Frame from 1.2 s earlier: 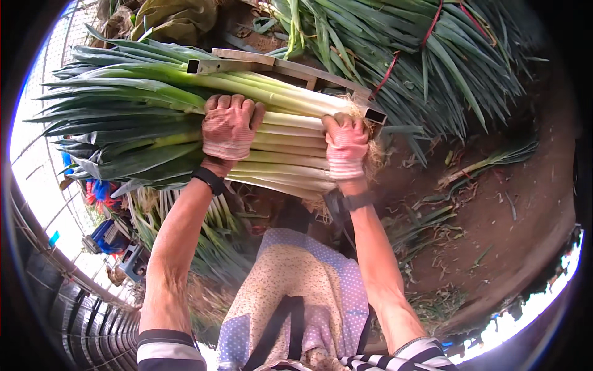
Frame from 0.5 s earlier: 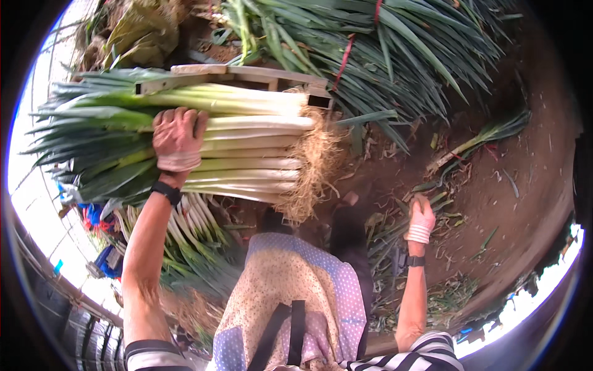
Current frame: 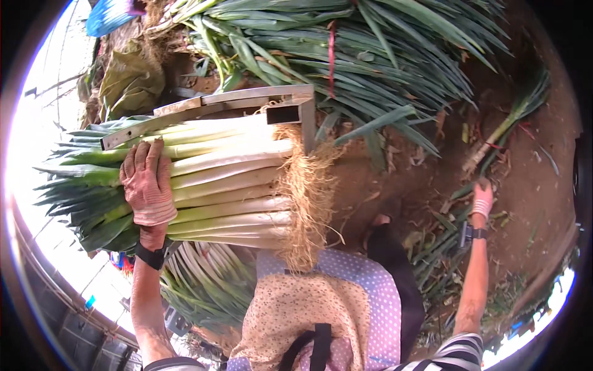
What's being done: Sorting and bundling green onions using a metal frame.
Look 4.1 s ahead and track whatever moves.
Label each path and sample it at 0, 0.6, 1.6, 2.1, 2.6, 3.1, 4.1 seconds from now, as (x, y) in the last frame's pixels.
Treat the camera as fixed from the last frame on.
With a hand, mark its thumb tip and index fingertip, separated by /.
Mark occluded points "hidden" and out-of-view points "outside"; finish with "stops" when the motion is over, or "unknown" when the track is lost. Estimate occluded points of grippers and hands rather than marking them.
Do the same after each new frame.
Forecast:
single green onion with long leaves: (509, 122) (509, 104) (455, 225) (476, 317) (515, 297) (546, 271) (484, 277)
left hand: (164, 160)/(158, 140) (128, 168)/(126, 154) (139, 142)/(136, 123) (425, 329)/(434, 316) (489, 330)/(500, 305) (479, 296)/(467, 288) (489, 322)/(502, 288)
right hand: (476, 182)/(481, 178) (476, 144)/(485, 144) (414, 291)/(421, 288) (421, 361)/(431, 359) (429, 328)/(442, 327) (457, 310)/(470, 308) (453, 308)/(469, 285)

